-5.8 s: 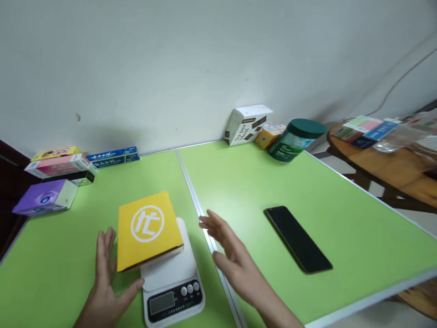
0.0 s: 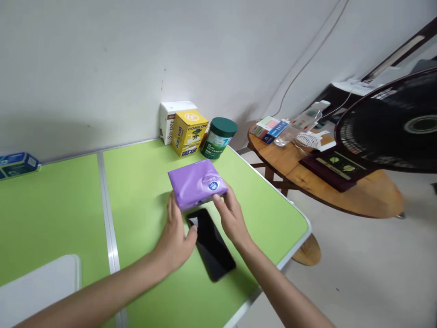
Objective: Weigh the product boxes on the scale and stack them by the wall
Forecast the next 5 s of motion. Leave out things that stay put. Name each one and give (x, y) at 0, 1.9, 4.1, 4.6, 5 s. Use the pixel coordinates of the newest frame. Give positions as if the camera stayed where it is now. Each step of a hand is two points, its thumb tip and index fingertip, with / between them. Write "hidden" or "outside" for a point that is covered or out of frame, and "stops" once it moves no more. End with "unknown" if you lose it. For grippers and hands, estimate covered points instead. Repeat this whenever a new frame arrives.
purple tissue pack: (197, 184) hidden (199, 155) stops
black toothpaste box: hidden outside hidden (106, 266) (180, 269)
left hand: (192, 227)/(175, 194) outside unknown
right hand: (215, 196)/(214, 180) outside unknown

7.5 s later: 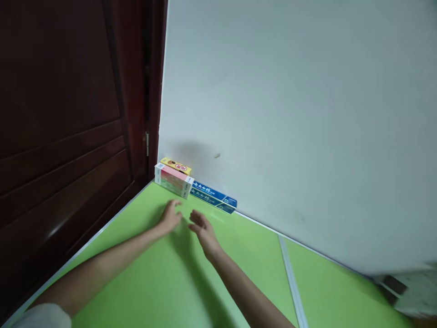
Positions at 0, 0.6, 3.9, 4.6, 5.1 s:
pink toothpaste box: (173, 179) (192, 194) outside stops
light green toothpaste box: hidden (168, 181) (168, 181) (174, 185) (188, 218)
left hand: (179, 212)/(182, 202) (170, 204)/(168, 179) outside (161, 189)/(156, 175) (168, 228)/(163, 205)
right hand: (189, 223)/(189, 209) (210, 218)/(211, 192) outside (185, 200)/(188, 189) (210, 235)/(208, 216)

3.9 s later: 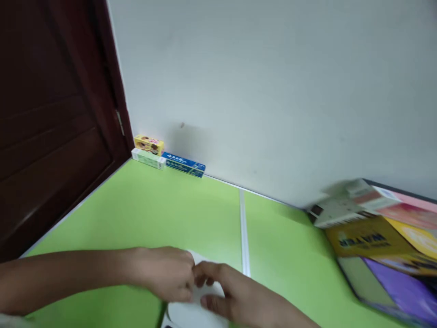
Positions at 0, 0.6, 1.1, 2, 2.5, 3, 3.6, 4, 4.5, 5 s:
light green toothpaste box: (149, 159) (152, 161) (162, 184) (195, 288) (198, 284) (334, 312) (433, 222) (418, 214) (412, 217) (412, 217)
left hand: (191, 299)/(191, 305) (139, 165)/(133, 154) (143, 193)/(140, 177) (128, 260)/(134, 246) unknown
right hand: (207, 305)/(190, 287) (160, 171)/(164, 162) (175, 191)/(178, 180) outside/(265, 307) (238, 323)/(239, 284) outside outside outside outside (206, 253)/(194, 246)

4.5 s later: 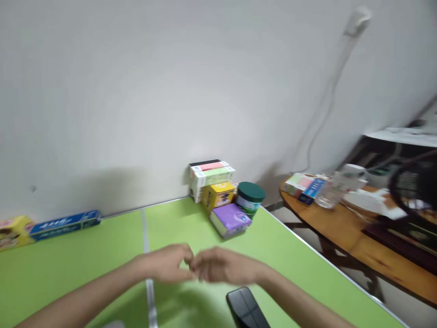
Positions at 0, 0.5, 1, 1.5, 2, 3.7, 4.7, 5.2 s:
blue toothpaste box: (66, 224) (66, 224) (66, 224) (85, 226) (86, 234) (173, 275) (215, 181) (222, 181)
right hand: (208, 276)/(193, 270) outside (94, 233)/(100, 223) (105, 233)/(110, 223) (102, 236)/(105, 225) (231, 268)/(224, 246) (249, 182)/(248, 169) outside/(178, 322)

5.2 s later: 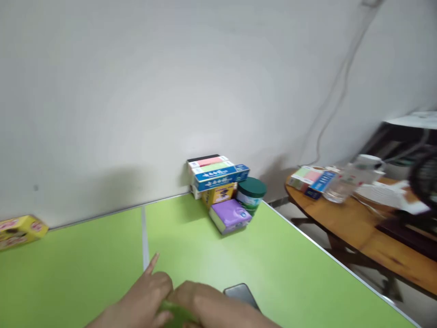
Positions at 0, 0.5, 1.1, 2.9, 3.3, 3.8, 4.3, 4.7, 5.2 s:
small yellow snack box: (20, 231) (20, 231) (24, 234) (147, 277) (192, 198) (194, 192) (193, 198) stops
left hand: (173, 311)/(179, 307) outside outside (103, 277)/(111, 252) (192, 216)/(184, 203) (200, 195)/(194, 191) unknown
right hand: (186, 327)/(169, 316) outside (25, 245)/(44, 223) (165, 307)/(166, 284) (196, 213)/(201, 206) (198, 207)/(202, 203) (185, 267)/(179, 256) outside outside

